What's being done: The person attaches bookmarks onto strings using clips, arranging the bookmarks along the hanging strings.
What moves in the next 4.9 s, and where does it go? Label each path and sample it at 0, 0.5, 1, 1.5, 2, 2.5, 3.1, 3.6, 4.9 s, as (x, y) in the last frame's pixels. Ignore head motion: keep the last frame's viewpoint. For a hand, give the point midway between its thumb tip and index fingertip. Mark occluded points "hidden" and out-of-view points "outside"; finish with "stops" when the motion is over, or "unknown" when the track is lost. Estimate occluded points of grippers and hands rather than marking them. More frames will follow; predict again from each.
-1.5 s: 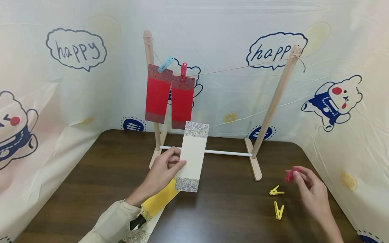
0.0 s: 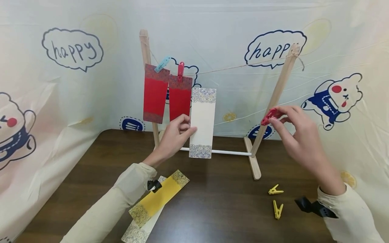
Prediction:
white bookmark with patterned ends: (202, 124) (208, 116) (208, 112) (209, 112) (210, 110) stops
red clip: (269, 117) (254, 97) (233, 78) (214, 63) (211, 67) (211, 73) (211, 77) stops
left hand: (190, 127) (195, 120) (196, 116) (197, 116) (196, 114) (196, 113) (193, 118) (186, 128) (163, 160)
right hand: (266, 116) (250, 95) (229, 71) (210, 54) (203, 60) (203, 67) (218, 71) (234, 102) (256, 161)

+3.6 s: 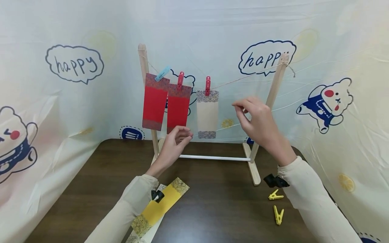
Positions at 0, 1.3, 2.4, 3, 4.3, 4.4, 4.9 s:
yellow clip: (275, 196) (275, 196) (275, 196) (274, 197) (275, 202) (276, 199) (287, 193)
left hand: (185, 135) (162, 167) (157, 201) (157, 208) (160, 201) stops
right hand: (229, 108) (254, 165) (277, 193) (275, 197) (272, 203) (273, 201) (281, 197)

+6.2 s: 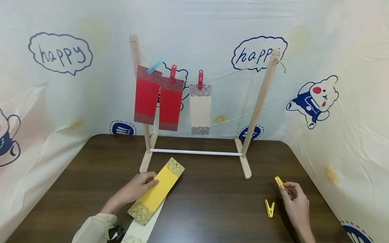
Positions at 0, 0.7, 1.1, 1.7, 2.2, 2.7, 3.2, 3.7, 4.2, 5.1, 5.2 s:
yellow bookmark with patterned ends: (156, 191) (169, 184) (177, 176) (189, 167) (200, 161) (211, 151) (218, 137) (223, 126) (226, 117) (225, 114) (225, 113)
yellow clip: (280, 183) (284, 174) (277, 162) (273, 154) (273, 143) (271, 126) (264, 103) (255, 88) (242, 73) (226, 71) (226, 73)
left hand: (151, 184) (159, 181) (166, 175) (179, 167) (189, 163) (200, 154) (207, 139) (212, 129) (214, 119) (214, 114) (214, 114)
right hand: (277, 186) (282, 177) (276, 167) (273, 154) (270, 143) (268, 125) (262, 100) (250, 81) (236, 67) (219, 66) (219, 68)

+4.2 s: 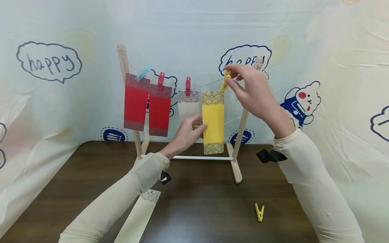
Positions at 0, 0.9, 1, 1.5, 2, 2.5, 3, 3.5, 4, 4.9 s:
yellow bookmark with patterned ends: (213, 122) (213, 118) (213, 118) (214, 118) (212, 113) stops
yellow clip: (226, 80) (212, 78) (212, 80) (213, 84) stops
left hand: (202, 124) (203, 119) (203, 119) (203, 120) (196, 129) (189, 134) (179, 144) (170, 158) (158, 174) (136, 198)
right hand: (220, 74) (205, 73) (204, 75) (205, 78) (222, 89) (236, 111) (243, 131) (249, 146) (254, 166) (252, 196)

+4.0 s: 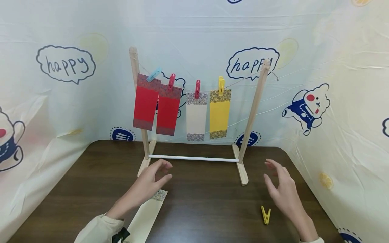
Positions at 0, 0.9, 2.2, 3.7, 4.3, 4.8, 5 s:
white bookmark with patterned ends: (145, 219) (145, 219) (148, 221) (154, 192) (157, 192) (162, 193) (163, 192)
yellow clip: (266, 216) (266, 216) (265, 215) (265, 215) (270, 202) (274, 197) (276, 196)
left hand: (166, 173) (144, 196) (144, 218) (143, 185) (145, 186) (151, 188) (154, 187)
right hand: (261, 168) (258, 198) (254, 206) (258, 204) (266, 195) (269, 193) (271, 193)

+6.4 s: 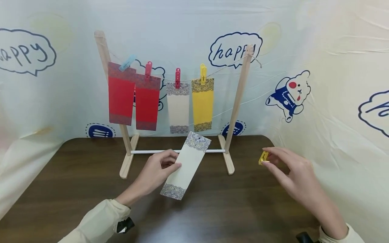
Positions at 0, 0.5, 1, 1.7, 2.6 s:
white bookmark with patterned ends: (185, 165) (194, 151) (206, 133) (226, 113) (232, 104)
yellow clip: (263, 158) (262, 142) (250, 122) (238, 79) (224, 62)
left hand: (176, 164) (182, 151) (193, 134) (213, 115) (219, 106)
right hand: (258, 159) (257, 142) (248, 120) (234, 77) (215, 55)

